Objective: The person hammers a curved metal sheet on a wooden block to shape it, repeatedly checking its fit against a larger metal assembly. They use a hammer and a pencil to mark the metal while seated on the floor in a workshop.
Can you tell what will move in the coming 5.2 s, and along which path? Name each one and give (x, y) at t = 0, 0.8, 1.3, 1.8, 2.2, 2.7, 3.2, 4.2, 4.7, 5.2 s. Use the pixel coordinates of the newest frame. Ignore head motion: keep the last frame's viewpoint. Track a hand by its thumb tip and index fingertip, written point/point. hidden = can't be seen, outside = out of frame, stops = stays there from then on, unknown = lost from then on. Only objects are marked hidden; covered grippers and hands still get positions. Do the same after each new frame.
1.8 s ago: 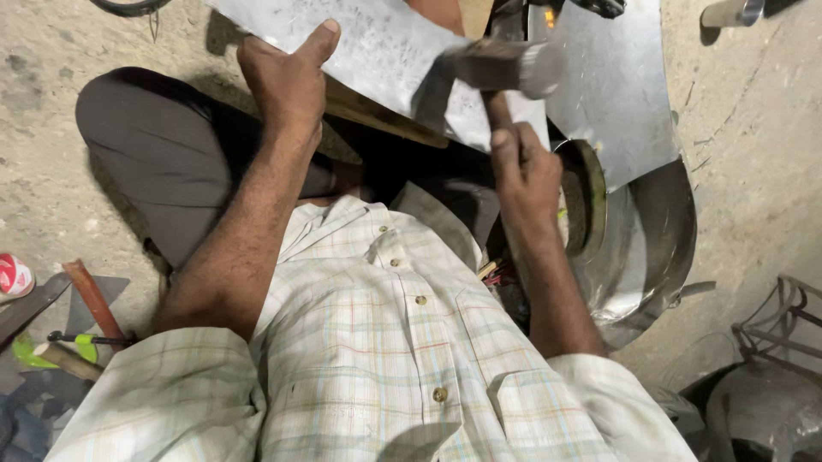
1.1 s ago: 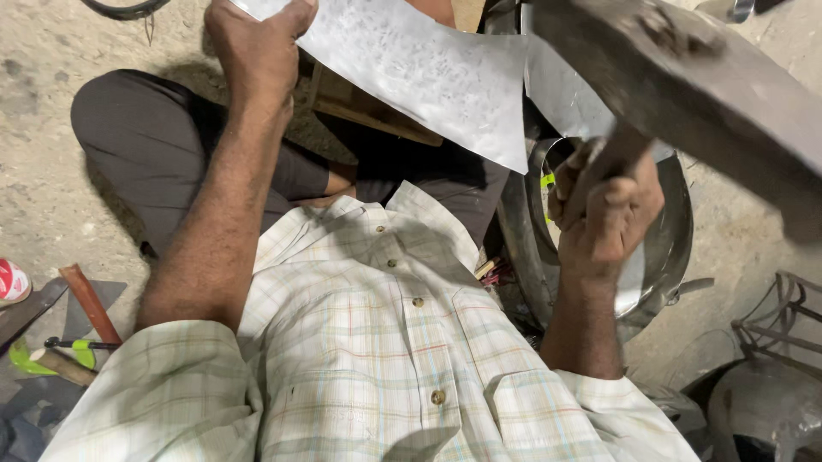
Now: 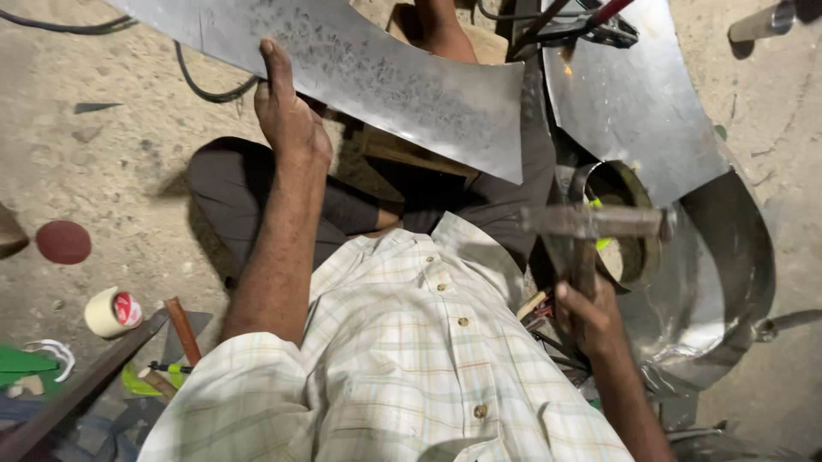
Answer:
curved metal sheet: (331, 58) (272, 150) (272, 129) (268, 149) (325, 86) (335, 104) (342, 125) (429, 148) (431, 66) (395, 66)
steel hammer with wooden handle: (587, 244) hidden hidden hidden hidden hidden hidden (512, 337) hidden hidden
left hand: (270, 48)/(280, 47) (238, 50)/(241, 76) (175, 35)/(204, 24) (305, 151)/(212, 82) (438, 264)/(426, 201) (285, 85)/(196, 15) (214, 74)/(252, 49) (267, 105)/(268, 86) (232, 39)/(252, 25) (258, 41)/(251, 22)
right hand: (561, 287)/(563, 298) (527, 251)/(539, 235) (402, 177)/(396, 197) (383, 168)/(380, 201) (457, 141)/(401, 161) (418, 175)/(414, 176) (437, 188)/(444, 168) (481, 183)/(467, 175) (472, 94)/(452, 77) (511, 177)/(509, 154)

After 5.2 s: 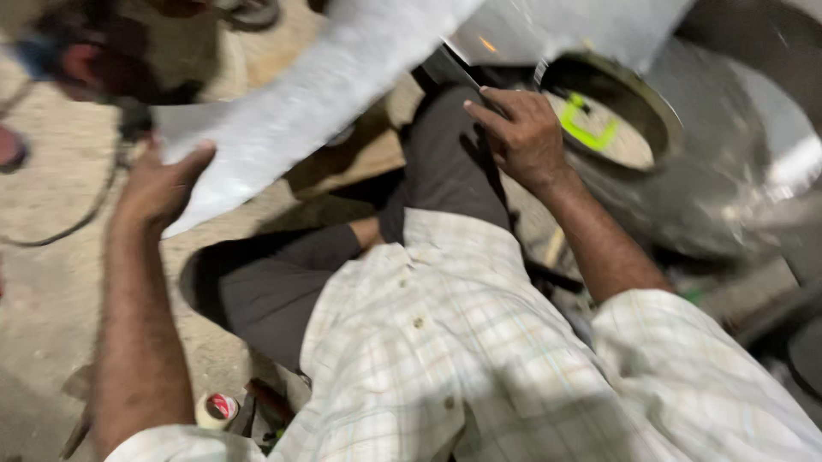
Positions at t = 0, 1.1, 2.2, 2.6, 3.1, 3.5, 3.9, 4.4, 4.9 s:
curved metal sheet: (327, 90) (351, 67) (432, 11) (401, 37) (392, 43) (385, 39) (370, 48) (361, 86) (336, 54)
steel hammer with wooden handle: hidden (563, 269) (428, 74) (477, 25) (503, 13) (467, 20) (398, 80) (403, 39) (378, 71)
left hand: (209, 147)/(199, 134) (253, 124)/(253, 120) (341, 56)/(315, 48) (326, 64)/(280, 41) (317, 76)/(265, 52) (296, 82)/(263, 78) (288, 89)/(244, 73) (273, 100)/(227, 88) (233, 89)/(199, 105)
right hand: (485, 119)/(468, 100) (532, 278)/(524, 287) (494, 92)/(472, 91) (558, 74)/(523, 72) (571, 76)/(536, 67) (553, 65)/(529, 73) (471, 78)/(468, 72) (484, 52)/(485, 73) (445, 73)/(457, 78)

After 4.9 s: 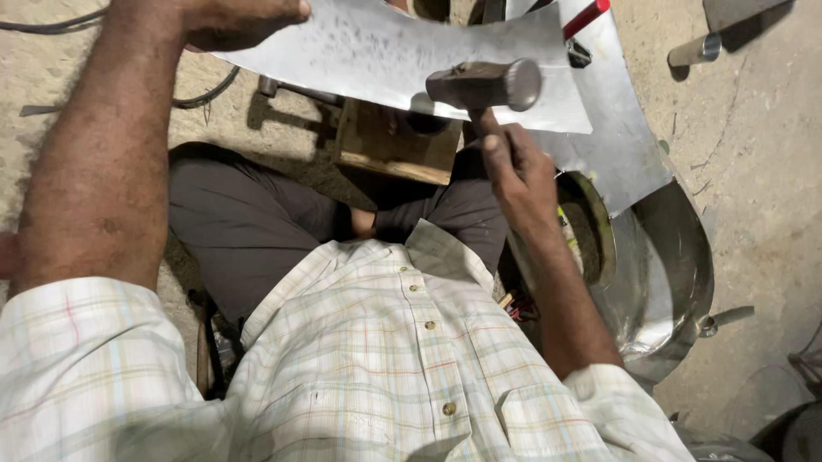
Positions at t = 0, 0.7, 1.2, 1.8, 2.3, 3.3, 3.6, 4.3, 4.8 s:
curved metal sheet: (398, 58) (365, 87) (379, 65) (393, 75) (383, 78) (403, 89) (386, 99) (416, 206) (385, 194)
steel hammer with wooden handle: (483, 103) (532, 88) (497, 99) (506, 117) (501, 118) (480, 144) (499, 256) hidden hidden
left hand: (291, 19)/(242, 6) (258, 37)/(204, 6) (269, 24)/(220, 12) (293, 49)/outside (290, 51)/outside (295, 58)/(254, 14) (259, 75)/(241, 84) (328, 159)/(324, 150) (339, 169)/(340, 149)
right hand: (489, 134)/(487, 143) (533, 145)/(518, 153) (494, 140)/(488, 151) (503, 167)/(500, 155) (504, 156)/(493, 145) (469, 180)/(467, 197) (464, 285)/(466, 285) (431, 271)/(441, 261) (432, 216)/(449, 190)

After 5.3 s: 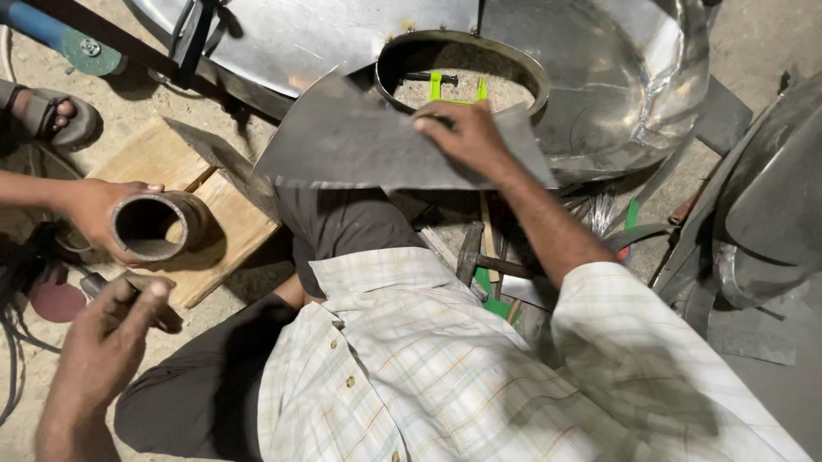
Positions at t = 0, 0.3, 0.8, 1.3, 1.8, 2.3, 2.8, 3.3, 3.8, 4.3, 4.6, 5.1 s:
curved metal sheet: (392, 148) (461, 114) (440, 143) (432, 143) (423, 150) (423, 165) (423, 170) (412, 173) (409, 170) (413, 169) (415, 167) (418, 164)
left hand: (160, 294)/(168, 302) (200, 368)/(208, 377) (213, 397)/(219, 402) (218, 389)/(220, 399) (333, 136)/(279, 102) (324, 146)/(305, 172) (322, 149)/(305, 170) (306, 145)/(292, 177) (310, 136)/(296, 170) (327, 154)/(305, 156) (330, 151)/(315, 156) (336, 144)/(325, 149)
right hand: (415, 126)/(412, 121) (467, 92)/(472, 81) (433, 125)/(437, 117) (423, 132)/(424, 124) (419, 136)/(418, 126) (445, 164)/(443, 147) (520, 172)/(528, 164) (508, 178)/(516, 170) (507, 180)/(514, 172) (507, 176)/(514, 166) (506, 173)/(513, 162) (505, 169)/(514, 160)

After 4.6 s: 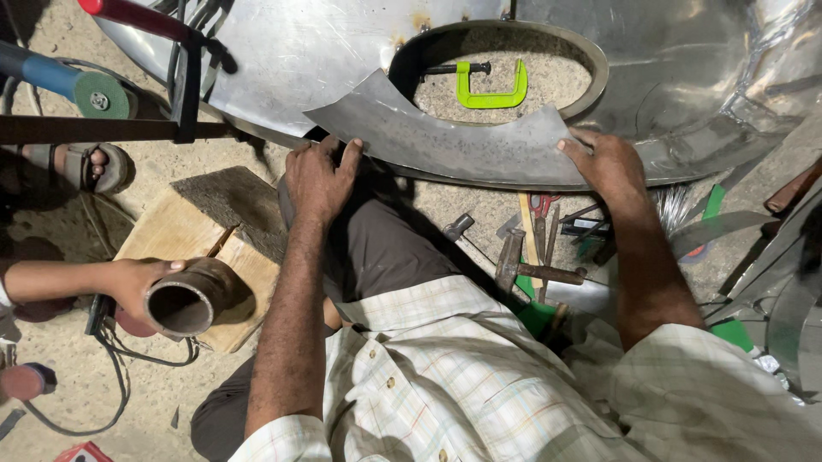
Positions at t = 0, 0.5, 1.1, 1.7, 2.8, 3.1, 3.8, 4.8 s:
curved metal sheet: (452, 148) (455, 145) (466, 141) (457, 140) (520, 62) (534, 60) (134, 318) (244, 300)
steel hammer with wooden handle: (524, 268) (524, 268) (524, 268) (524, 268) hidden hidden hidden (554, 197)
left hand: (359, 143)/(346, 146) (364, 137)/(354, 139) (412, 167)/(398, 139) (393, 166)/(394, 141) (463, 178)/(459, 160) (465, 162)/(465, 146) (201, 375)/(246, 352) (231, 340)/(259, 364)
right hand: (558, 145)/(568, 128) (556, 141)/(569, 126) (567, 136)/(581, 120) (561, 133)/(574, 115) (624, 32)/(620, 30) (633, 64)/(624, 65) (339, 227)/(313, 207) (530, 217)/(535, 198)

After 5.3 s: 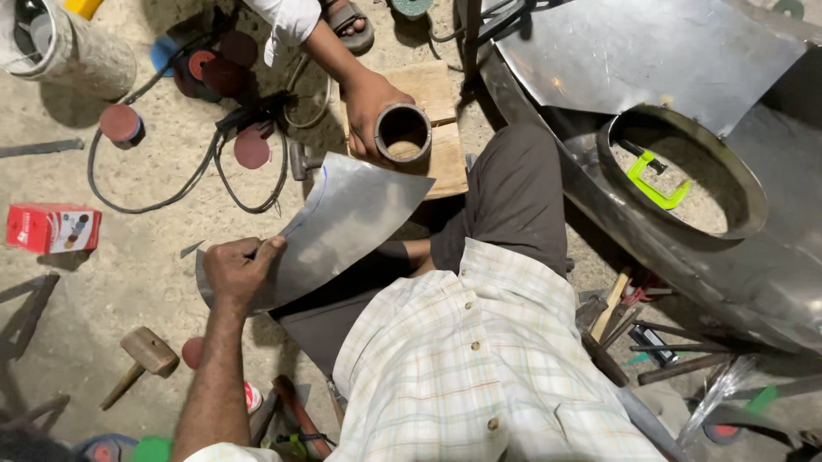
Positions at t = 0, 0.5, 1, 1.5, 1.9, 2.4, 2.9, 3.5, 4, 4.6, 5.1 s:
curved metal sheet: (321, 231) (249, 236) (325, 144) (362, 137) (376, 141) (381, 147) (373, 157) (370, 154) (368, 149) (375, 146) (372, 142)
steel hammer with wooden handle: (601, 357) (573, 343) (605, 349) (669, 274) (548, 176) (569, 36) outside outside outside (447, 54) (405, 110)
left hand: (281, 235)/(262, 258) (197, 238)/(203, 257) (313, 120)/(289, 146) (347, 112)/(334, 154) (374, 106)/(345, 151) (384, 110)/(358, 152) (371, 122)/(345, 158) (373, 124)/(341, 162) (373, 117)/(343, 154) (381, 104)/(350, 147) (372, 104)/(344, 153)
right hand: (540, 325)/(552, 315) (559, 356)/(573, 342) (574, 345)/(587, 345) (659, 305)/(658, 295) (562, 211)/(560, 206) (642, 140)/(589, 79) (768, 28)/(677, 15) outside outside (465, 92)/(481, 69) (435, 135)/(456, 117)

